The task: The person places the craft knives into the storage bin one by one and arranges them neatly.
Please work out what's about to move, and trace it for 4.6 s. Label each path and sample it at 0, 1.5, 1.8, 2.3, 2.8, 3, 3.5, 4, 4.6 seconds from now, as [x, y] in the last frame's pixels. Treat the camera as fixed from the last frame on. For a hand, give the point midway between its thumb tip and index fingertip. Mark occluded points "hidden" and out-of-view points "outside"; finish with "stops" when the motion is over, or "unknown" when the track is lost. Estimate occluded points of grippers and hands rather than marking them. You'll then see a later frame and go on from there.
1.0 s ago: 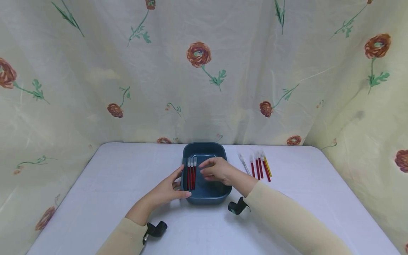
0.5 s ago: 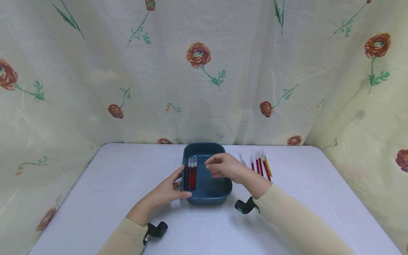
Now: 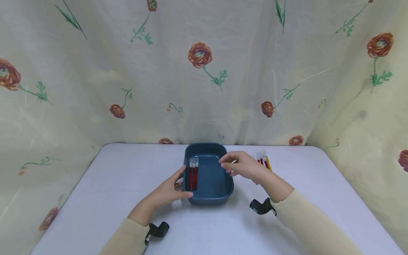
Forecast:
yellow craft knife: [268, 164] [268, 164] [268, 164] [269, 165] [270, 164] [271, 165] [273, 165] [276, 168] [263, 167]
right hand: [224, 162] [266, 164] [269, 166] [270, 167] [270, 168] [271, 169] [272, 168] [274, 169] [263, 168]

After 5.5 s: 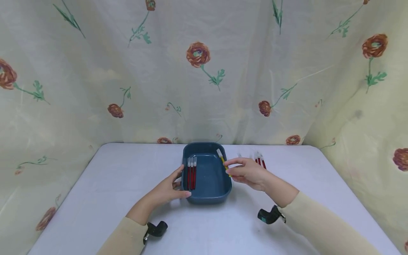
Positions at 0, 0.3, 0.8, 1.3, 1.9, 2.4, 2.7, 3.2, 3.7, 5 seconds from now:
yellow craft knife: [224, 163] [215, 164] [206, 167] [202, 170] [199, 172] stops
right hand: [228, 165] [220, 166] [209, 166] [206, 167] [204, 168] [204, 169] [206, 168] [212, 163] [226, 160] [262, 160]

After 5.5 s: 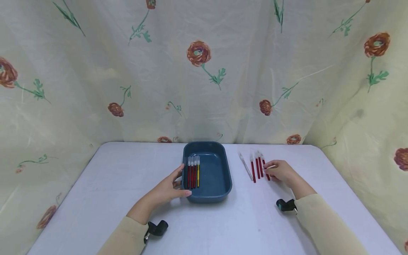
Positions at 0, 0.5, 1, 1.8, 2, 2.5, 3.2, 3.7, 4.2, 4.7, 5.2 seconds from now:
red craft knife: [265, 168] [266, 167] [267, 168] [268, 165] [267, 162] [259, 157] [244, 155] [230, 159] [219, 161] [208, 166] [203, 169]
right hand: [265, 167] [265, 169] [266, 170] [267, 166] [265, 163] [258, 159] [245, 157] [232, 159] [221, 161] [212, 164] [206, 166]

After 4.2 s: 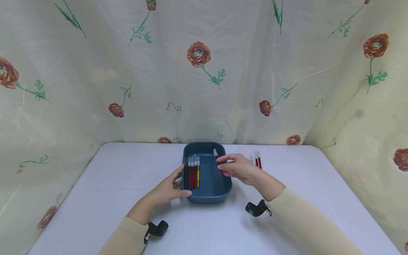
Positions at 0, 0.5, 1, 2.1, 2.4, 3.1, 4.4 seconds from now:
red craft knife: [219, 161] [208, 166] [203, 170] stops
right hand: [221, 162] [212, 164] [206, 167] [206, 169] [208, 167] [223, 161] [258, 162]

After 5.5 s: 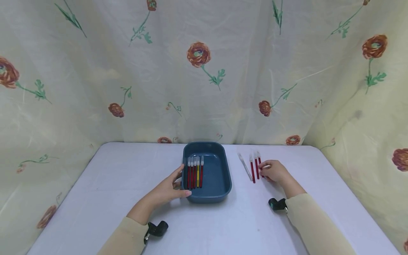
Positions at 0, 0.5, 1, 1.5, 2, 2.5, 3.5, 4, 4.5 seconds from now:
red craft knife: [260, 165] [262, 165] [263, 165] [263, 163] [254, 160] [239, 160] [215, 163] [208, 168] [205, 171]
right hand: [260, 168] [262, 168] [262, 168] [261, 166] [253, 162] [240, 161] [217, 162] [211, 164] [209, 166]

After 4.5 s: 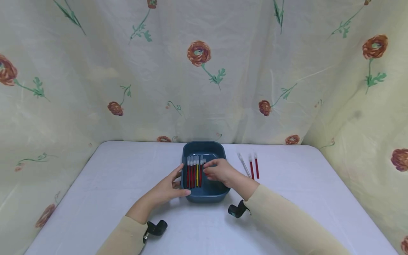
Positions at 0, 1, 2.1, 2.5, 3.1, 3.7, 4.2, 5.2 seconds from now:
right hand: [208, 166] [212, 164] [242, 161] [251, 164] [256, 166] [256, 168] [258, 170] [260, 169]

